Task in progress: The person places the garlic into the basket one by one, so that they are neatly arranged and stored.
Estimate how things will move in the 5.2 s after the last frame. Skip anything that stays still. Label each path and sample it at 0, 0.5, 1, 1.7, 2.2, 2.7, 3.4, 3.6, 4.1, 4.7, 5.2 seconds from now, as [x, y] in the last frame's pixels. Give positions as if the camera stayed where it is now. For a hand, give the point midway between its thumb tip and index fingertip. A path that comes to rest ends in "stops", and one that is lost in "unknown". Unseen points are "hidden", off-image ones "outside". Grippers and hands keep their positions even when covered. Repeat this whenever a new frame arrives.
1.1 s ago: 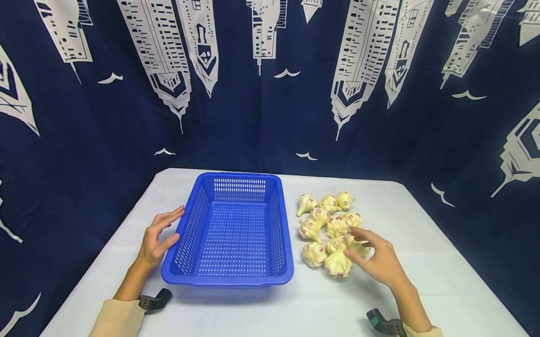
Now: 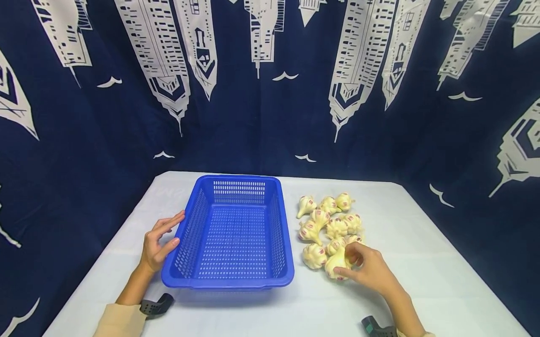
garlic bulb: [337, 267] [337, 269] [338, 270] [341, 262] [342, 251] [333, 243] [312, 225] [305, 217] [288, 214] [274, 203] [268, 199]
right hand: [345, 262] [346, 272] [347, 277] [350, 270] [348, 256] [337, 247] [320, 231] [313, 223] [294, 216] [280, 206] [274, 202]

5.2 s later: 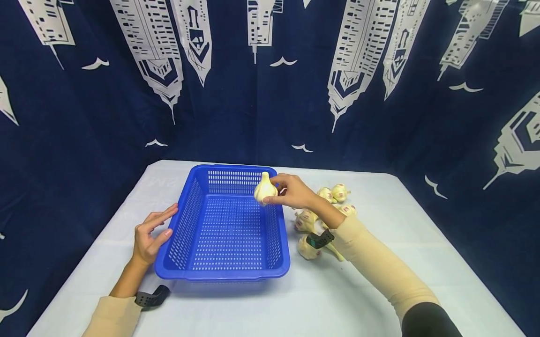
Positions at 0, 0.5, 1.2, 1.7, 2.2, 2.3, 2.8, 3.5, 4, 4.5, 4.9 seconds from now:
garlic bulb: [265, 191] [253, 185] [235, 182] [222, 184] [215, 189] [215, 190] [214, 192] stops
right hand: [271, 194] [259, 191] [241, 187] [229, 189] [222, 193] [222, 194] [220, 193] [217, 194] [218, 192] [219, 186] [224, 179]

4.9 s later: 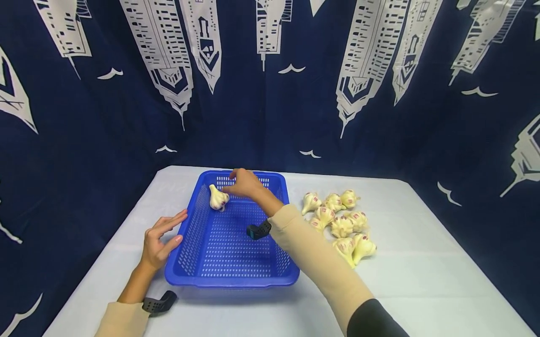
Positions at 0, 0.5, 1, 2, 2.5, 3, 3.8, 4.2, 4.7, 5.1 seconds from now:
right hand: [233, 184] [247, 189] [267, 197] [295, 203] [309, 213] [319, 230] [323, 248] [322, 251] [322, 255] [319, 248]

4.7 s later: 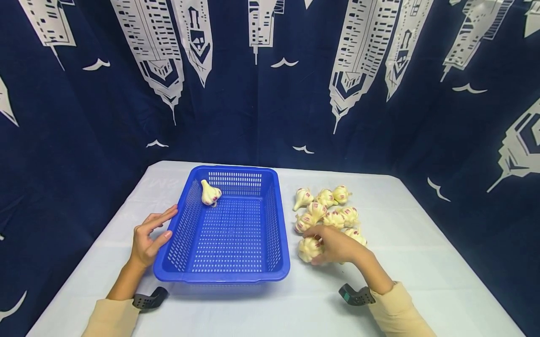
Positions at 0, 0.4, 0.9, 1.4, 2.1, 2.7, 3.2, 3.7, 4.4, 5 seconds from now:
garlic bulb: [309, 249] [305, 243] [311, 232] [315, 223] [307, 210] [294, 201] [281, 194] [265, 193] [256, 192] [247, 188]
right hand: [314, 250] [310, 244] [313, 232] [317, 223] [308, 210] [298, 202] [285, 193] [273, 194] [264, 194] [254, 189]

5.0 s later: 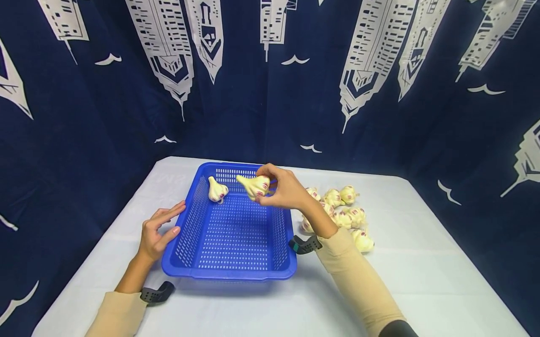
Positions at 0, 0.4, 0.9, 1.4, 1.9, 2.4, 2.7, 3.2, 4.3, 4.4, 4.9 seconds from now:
garlic bulb: [256, 186] [249, 181] [240, 182] [237, 179] [233, 190] stops
right hand: [262, 188] [252, 184] [243, 185] [242, 182] [240, 192] [241, 192] [241, 192] [241, 189] [244, 174] stops

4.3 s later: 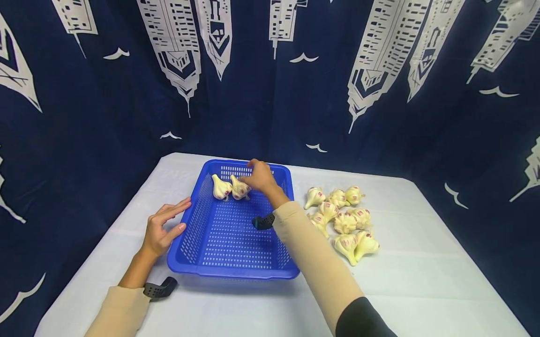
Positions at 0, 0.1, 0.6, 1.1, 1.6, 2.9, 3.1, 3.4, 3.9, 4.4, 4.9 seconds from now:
right hand: [250, 172] [250, 171] [250, 170] [256, 172] [267, 179] [299, 195] [306, 198] [316, 203] [326, 211] [325, 217] [323, 220]

